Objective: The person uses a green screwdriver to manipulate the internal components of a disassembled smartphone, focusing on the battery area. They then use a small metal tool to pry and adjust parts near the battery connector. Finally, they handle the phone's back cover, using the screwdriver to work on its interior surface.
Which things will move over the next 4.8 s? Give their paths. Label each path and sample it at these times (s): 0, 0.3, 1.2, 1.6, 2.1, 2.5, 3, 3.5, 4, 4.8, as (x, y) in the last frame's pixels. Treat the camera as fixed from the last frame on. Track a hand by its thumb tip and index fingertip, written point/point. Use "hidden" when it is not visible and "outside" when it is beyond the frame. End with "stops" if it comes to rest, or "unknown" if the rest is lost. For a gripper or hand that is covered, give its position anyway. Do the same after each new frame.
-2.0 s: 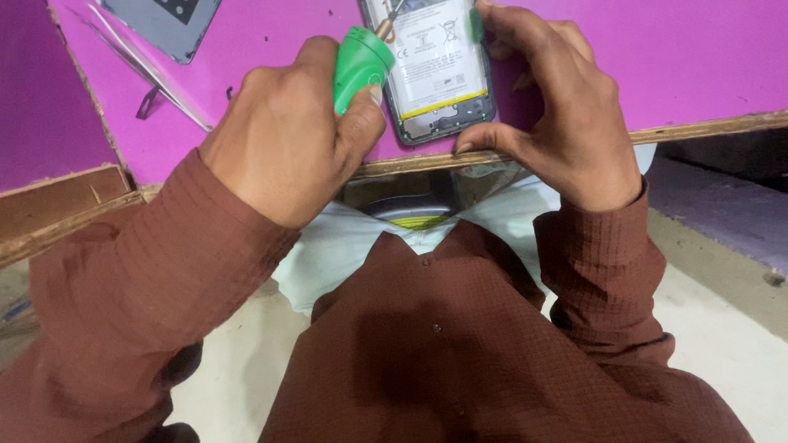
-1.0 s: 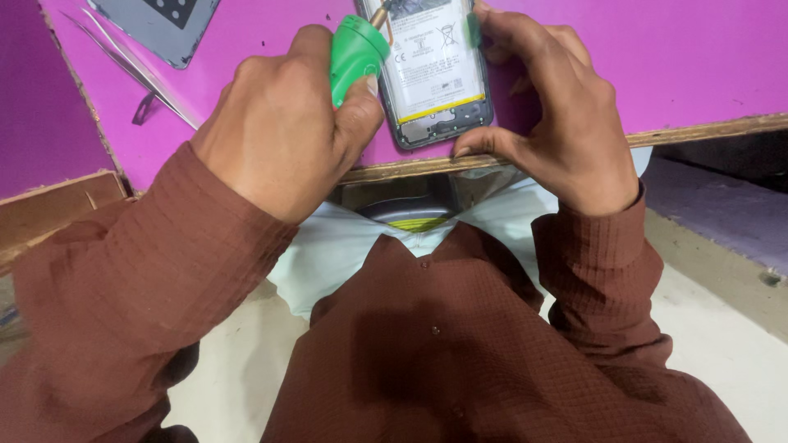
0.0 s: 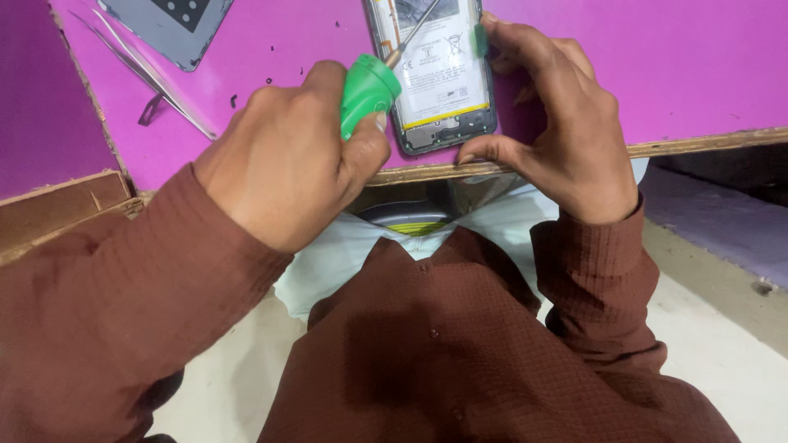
green electric screwdriver: (359, 106) (359, 121) (243, 106) (227, 109) (225, 99) (227, 84) (230, 90) (218, 93) (218, 101) (225, 108)
opened smartphone: (436, 64) (436, 63) (412, 13) outside outside outside (412, 6) (412, 6) (412, 6) (420, 18)
left hand: (372, 120)/(334, 110) (374, 134)/(340, 118) (288, 107)/(244, 15) (266, 118)/(240, 45) (265, 112)/(244, 46) (266, 95)/(245, 36) (277, 102)/(242, 36) (264, 103)/(227, 37) (260, 110)/(227, 41) (273, 122)/(231, 41)
right hand: (456, 165)/(502, 36) (456, 164)/(501, 36) (497, 47)/outside outside outside outside outside (450, 42)/outside (437, 110)/(425, 57) (423, 124)/(399, 102)

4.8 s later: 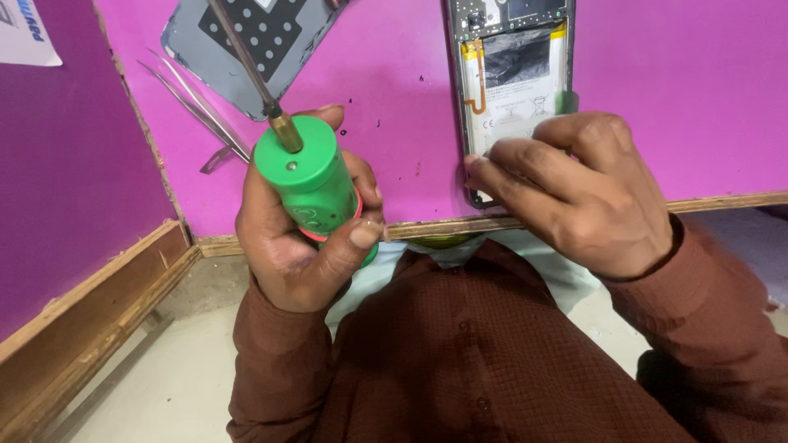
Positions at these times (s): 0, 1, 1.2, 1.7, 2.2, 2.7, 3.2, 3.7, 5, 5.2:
green electric screwdriver: (319, 194) (343, 153) (340, 158) (347, 158) (347, 159) (344, 159) (336, 154) (337, 154) (346, 140) (336, 145)
opened smartphone: (512, 80) (527, 100) stops
left hand: (373, 216)/(323, 115) (391, 184)/(302, 78) (386, 191)/(303, 82) (393, 193)/(309, 89) (392, 195)/(308, 82) (392, 193)/(309, 77) (391, 188)/(308, 95) (397, 192)/(309, 101) (381, 177)/(298, 114) (383, 168)/(277, 101)
right hand: (498, 185)/(479, 164) (442, 261)/(446, 141) (460, 164)/(517, 58) (421, 191)/(458, 66) (438, 194)/(465, 90) (545, 205)/(604, 144) (531, 218)/(555, 184) (522, 225)/(555, 171) (522, 173)/(549, 148) (529, 166)/(551, 161)

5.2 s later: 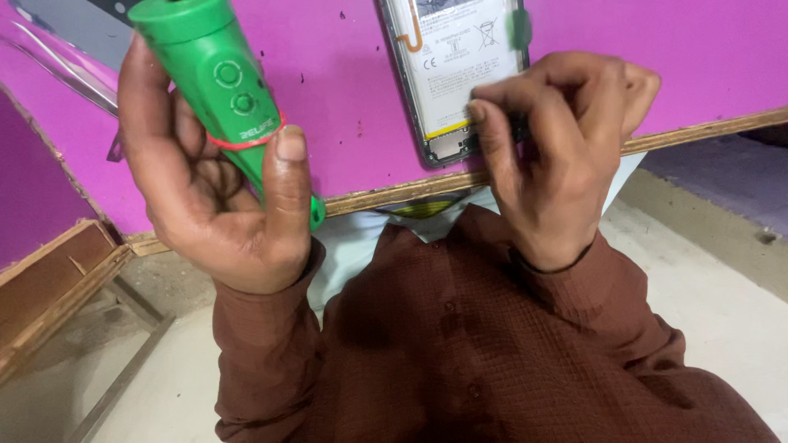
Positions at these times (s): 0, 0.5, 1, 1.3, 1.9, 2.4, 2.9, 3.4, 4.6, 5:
green electric screwdriver: (232, 103) (240, 107) (232, 121) (241, 122) (245, 115) (233, 118) (235, 111) (268, 111) (245, 100) (224, 70)
opened smartphone: (456, 42) (456, 42) (456, 42) (456, 42) (456, 42) (456, 42) (456, 42) (432, 37) (460, 2) outside
left hand: (292, 125)/(149, 56) (302, 131)/(162, 60) (310, 144)/(158, 66) (314, 144)/(153, 60) (312, 142)/(161, 66) (310, 145)/(154, 64) (307, 137)/(154, 54) (311, 132)/(172, 57) (260, 133)/(182, 56) (324, 112)/(268, 48)
right hand: (471, 112)/(495, 103) (670, 72)/(669, 76) (550, 147)/(561, 130) (482, 200)/(495, 155) (465, 266)/(492, 191) (505, 190)/(541, 128) (494, 179)/(501, 155) (403, 233)/(399, 153) (453, 130)/(439, 84) (426, 114)/(406, 45)

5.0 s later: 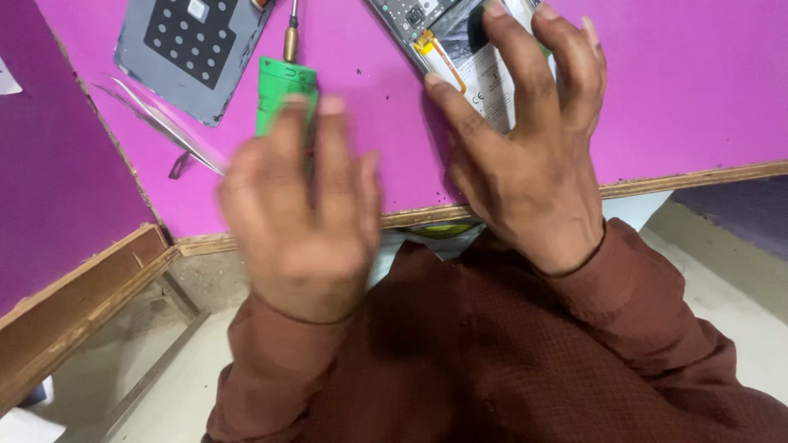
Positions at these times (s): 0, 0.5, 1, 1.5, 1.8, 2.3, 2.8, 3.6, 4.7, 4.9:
green electric screwdriver: (281, 105) (273, 137) stops
opened smartphone: (474, 52) (473, 49) (477, 46) (474, 51) (474, 51) (473, 47) (470, 50) (474, 27) (499, 20) (502, 23)
left hand: (362, 144)/(322, 95) (401, 97)/(408, 49) (429, 138)/(447, 116) (395, 82)/(407, 57) (406, 109)/(424, 90) (389, 100)/(406, 63) (425, 143)/(448, 108) (530, 68)/outside outside (478, 6)/outside
right hand: (453, 145)/(437, 87) (461, 140)/(572, 27) (462, 131)/(581, 27) (462, 138)/(565, 46) (459, 131)/(559, 51) (455, 126)/(559, 50) (462, 129)/(554, 50) (470, 122)/(551, 53) (464, 117)/(569, 33) (467, 117)/(572, 41)

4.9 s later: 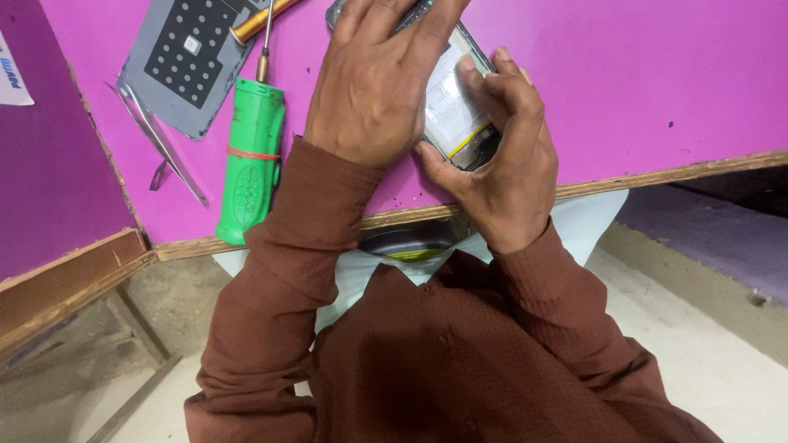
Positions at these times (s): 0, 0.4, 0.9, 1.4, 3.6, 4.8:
opened smartphone: (443, 66) (435, 64) (433, 63) (449, 44) (738, 170) (685, 92)
left hand: (419, 54)/outside (381, 11)/outside (376, 77)/(345, 20) (370, 197)/(352, 161) unknown
right hand: (423, 141)/(494, 80) (420, 143)/(492, 87) (431, 135)/(506, 53) (477, 118)/(473, 55) (762, 176)/(733, 137) (712, 87)/(710, 74)

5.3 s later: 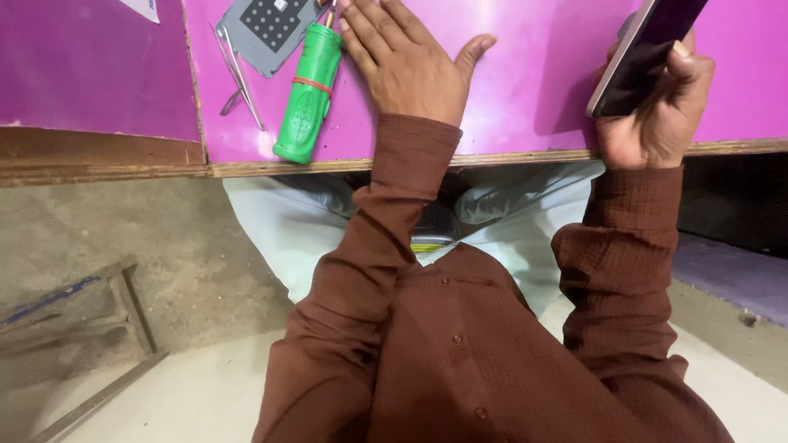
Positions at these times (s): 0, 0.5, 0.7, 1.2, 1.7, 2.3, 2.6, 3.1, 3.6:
green electric screwdriver: (310, 87) (310, 87) (334, 74) (336, 63) (324, 56) (339, 69) (329, 73) (324, 94) (333, 109)
opened smartphone: (649, 43) (621, 38) (590, 41) (462, 62) (466, 72) (458, 82) stops
right hand: (672, 51)/(668, 34) (645, 60)/(638, 36) (607, 81)/(606, 57) (506, 97)/(492, 72) (496, 111)/(484, 80) (469, 137)/(472, 105) (576, 93)/(588, 70) (398, 142)/(400, 111) (367, 91)/(362, 85)

